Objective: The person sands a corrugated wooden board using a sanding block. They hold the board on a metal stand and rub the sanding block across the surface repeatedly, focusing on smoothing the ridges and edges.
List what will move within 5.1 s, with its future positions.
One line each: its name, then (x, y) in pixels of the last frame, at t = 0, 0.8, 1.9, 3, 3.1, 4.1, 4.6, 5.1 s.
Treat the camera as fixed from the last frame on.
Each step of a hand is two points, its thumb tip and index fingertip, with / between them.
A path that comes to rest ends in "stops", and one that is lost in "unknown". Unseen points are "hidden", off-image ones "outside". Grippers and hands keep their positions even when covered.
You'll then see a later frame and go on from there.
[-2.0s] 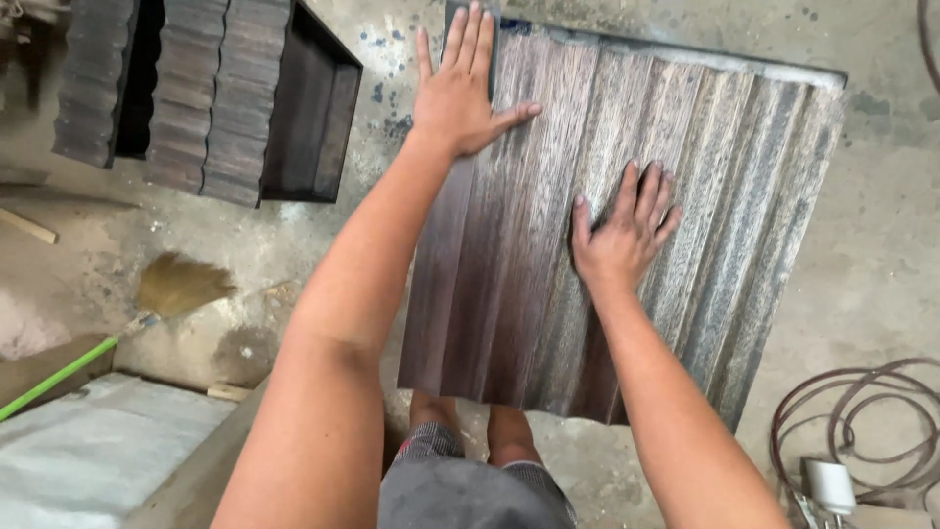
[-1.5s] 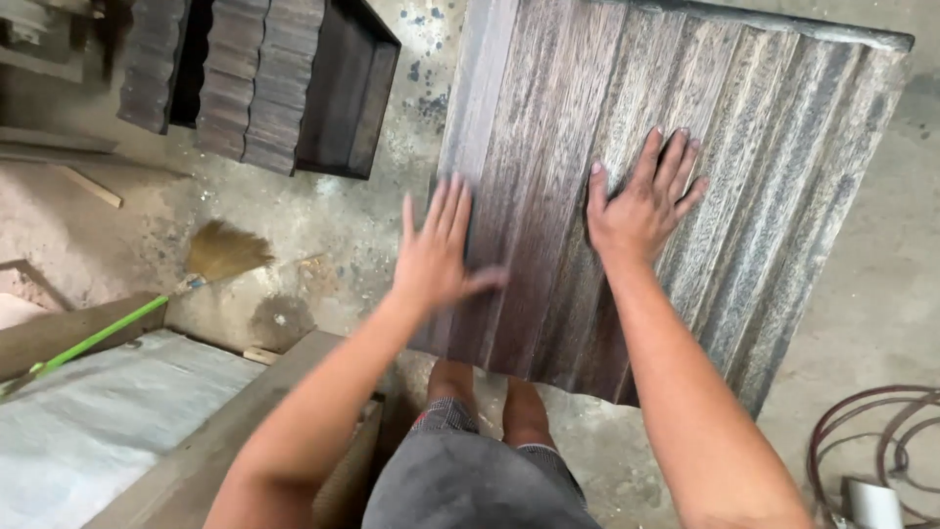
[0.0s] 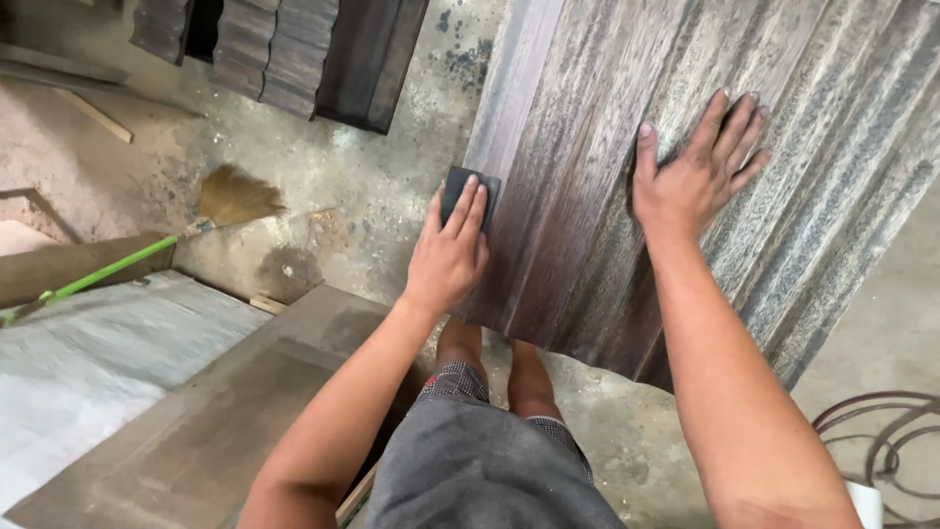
dark gray sanding block: (468, 201) (462, 199) (459, 185) (462, 223) (467, 208) (465, 216) (467, 224) (472, 203)
left hand: (481, 234)/(484, 189) (483, 235)/(482, 189) (485, 222)/(483, 174) (467, 190)/(437, 206) (470, 178)/(435, 194) (470, 179)/(434, 194) (468, 190)/(439, 206) (475, 169)/(446, 183)

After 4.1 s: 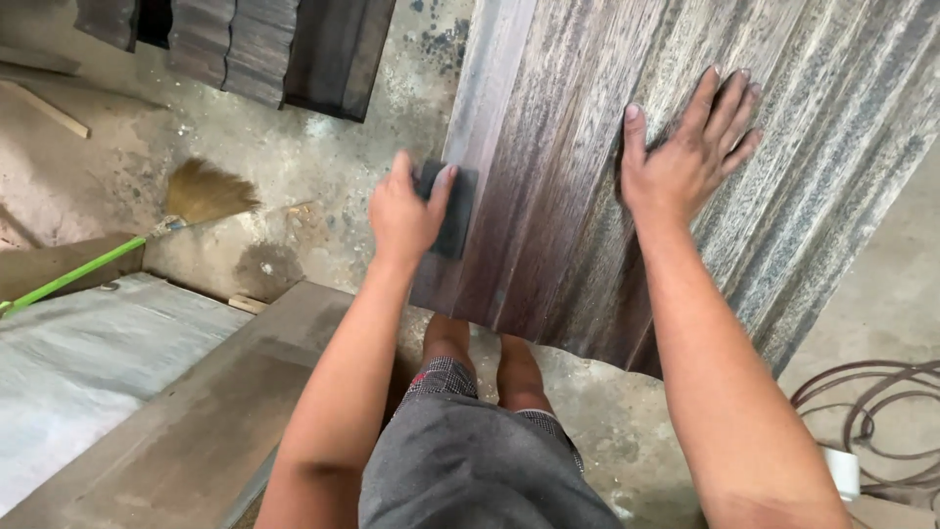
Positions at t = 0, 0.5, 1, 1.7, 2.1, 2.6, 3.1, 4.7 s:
dark gray sanding block: (448, 209) (450, 216) (454, 195) (474, 139) (445, 228) (448, 224) (488, 56) (450, 87)
left hand: (451, 169)/(414, 186) (450, 181)/(420, 199) (456, 158)/(426, 174) (451, 98)/(475, 70) (502, 318)/(462, 221) (501, 324)/(462, 225) (550, 178)/(510, 56) (523, 210)/(488, 96)

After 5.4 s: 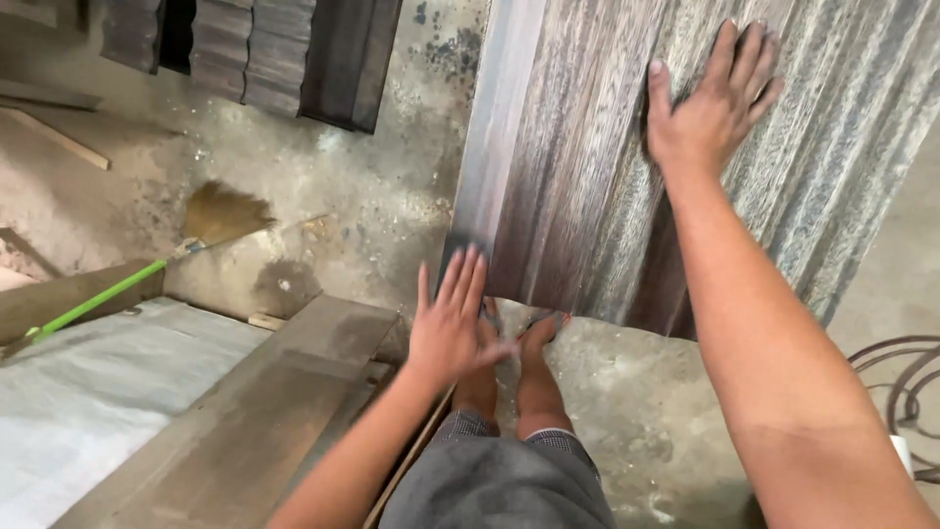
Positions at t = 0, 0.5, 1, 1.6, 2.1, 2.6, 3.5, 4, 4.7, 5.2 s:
dark gray sanding block: (464, 264) (462, 280) (503, 97) outside outside (515, 9) outside (480, 68) (504, 277) (606, 133)
corrugated wooden board: (679, 110) (671, 112) (696, 115) (704, 104) (693, 108) (684, 112) (675, 100) (676, 103) (648, 127) (620, 95)
left hand: (522, 335)/(484, 247) (518, 355)/(483, 260) (570, 193)/(522, 90) (619, 25)/outside outside (580, 113)/(543, 9) (529, 13)/outside (504, 123)/(503, 37) (464, 255)/(461, 226) (490, 272)/(451, 194)
right hand: (659, 61)/(731, 23) (660, 62)/(735, 23) (657, 61)/(736, 24) (668, 62)/(737, 24) (669, 64)/(738, 30) (672, 56)/(740, 26) (673, 60)/(748, 20) (674, 59)/(739, 27) (505, 311)/(518, 294) (598, 169)/(616, 102)

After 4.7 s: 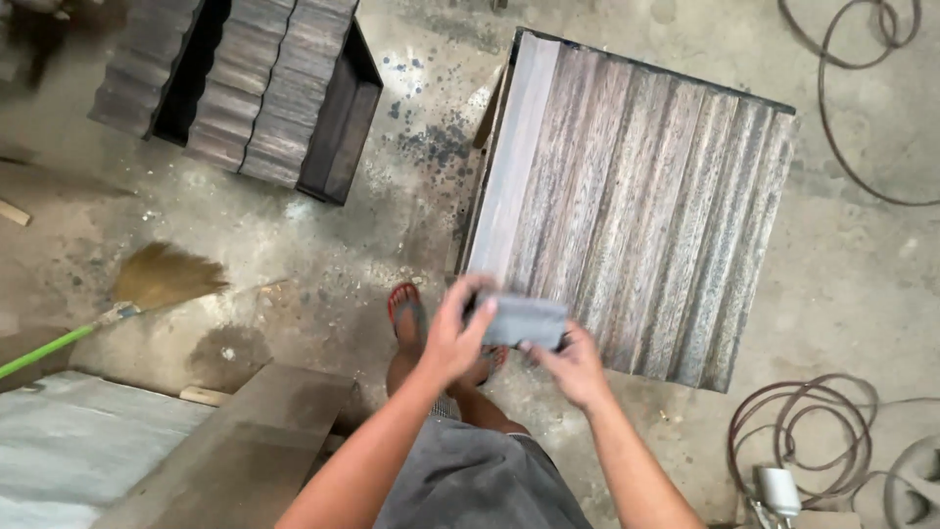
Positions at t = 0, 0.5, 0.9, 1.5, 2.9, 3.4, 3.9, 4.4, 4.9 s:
dark gray sanding block: (521, 320) (590, 217) (521, 249) (555, 143) (571, 70) (585, 47) (575, 82) (582, 89) (528, 279)
corrugated wooden board: (624, 215) (604, 194) (605, 195) (611, 196) (622, 204) (620, 205) (622, 204) (627, 196) (621, 195)
left hand: (490, 303)/(486, 281) (504, 319)/(470, 257) (491, 243)/(483, 192) (504, 230)/(487, 185) (504, 233)/(486, 186) (504, 230)/(486, 186) (498, 228)/(486, 190) (487, 223)/(485, 205) (490, 216)/(484, 225)
right hand: (523, 348)/(531, 334) (584, 242)/(597, 197) (494, 261)/(522, 220) (514, 159)/(550, 115) (506, 109)/(559, 61) (516, 87)/(571, 44) (511, 120)/(565, 70) (517, 122)/(568, 80) (471, 294)/(523, 252)

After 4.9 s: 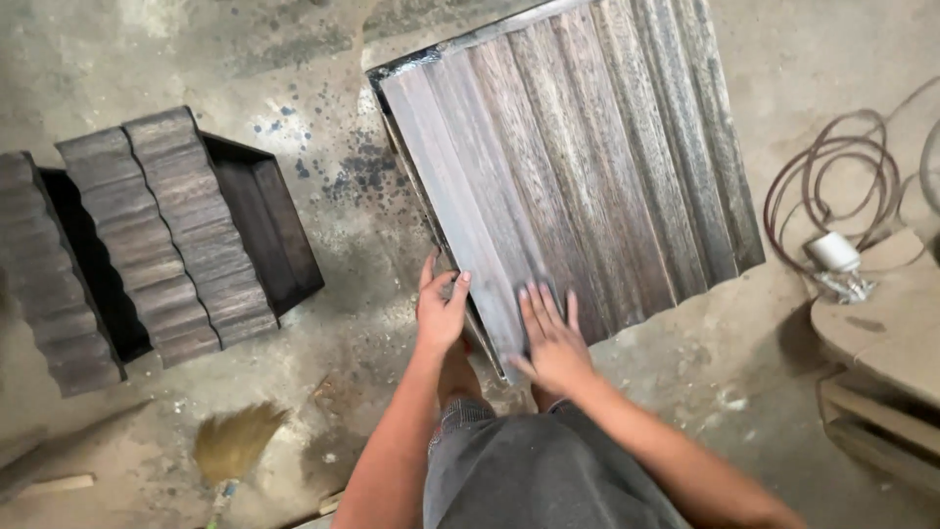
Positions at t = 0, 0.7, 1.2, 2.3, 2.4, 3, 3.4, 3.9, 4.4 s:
dark gray sanding block: (539, 309) (493, 178) (478, 148) (621, 390) (627, 390) (670, 381) (535, 290) (506, 200) (510, 197)
corrugated wooden board: (570, 173) (573, 185) (576, 184) (595, 180) (598, 188) (598, 188) (604, 181) (606, 163) (608, 167)
left hand: (468, 274)/(467, 279) (463, 271)/(460, 282) (464, 274)/(458, 273) (542, 395)/(560, 354) (584, 426)/(591, 365) (676, 379)/(653, 361) (555, 310)/(537, 274) (563, 210)/(512, 182) (593, 223)/(515, 182)
right hand: (500, 354)/(518, 288) (453, 260)/(476, 184) (441, 216)/(460, 139) (647, 384)/(643, 379) (649, 375)/(645, 373) (664, 346)/(665, 347) (620, 190)/(625, 144) stops

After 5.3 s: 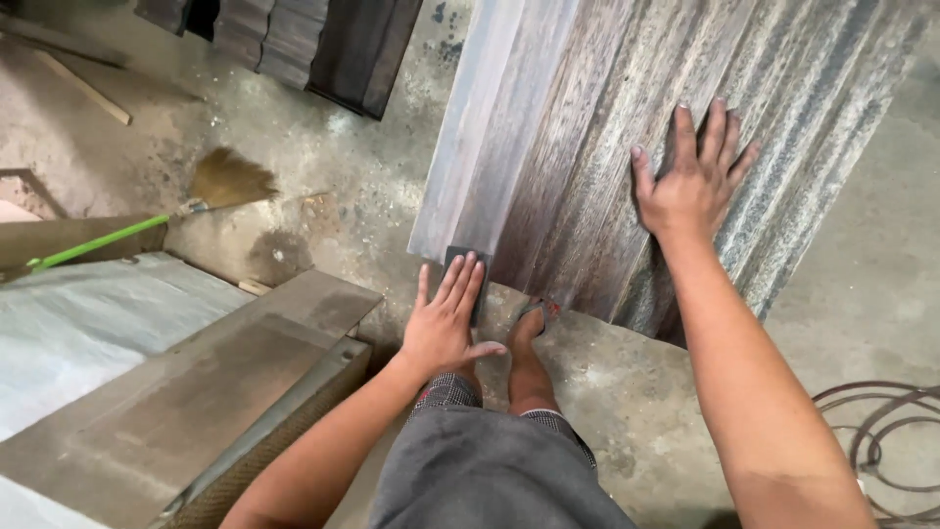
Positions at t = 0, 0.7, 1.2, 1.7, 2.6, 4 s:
dark gray sanding block: (464, 279) (476, 231) outside outside (467, 260) outside
left hand: (511, 341)/(483, 252) (518, 302)/(494, 216) outside outside (453, 319)/(478, 261) (675, 89)/outside

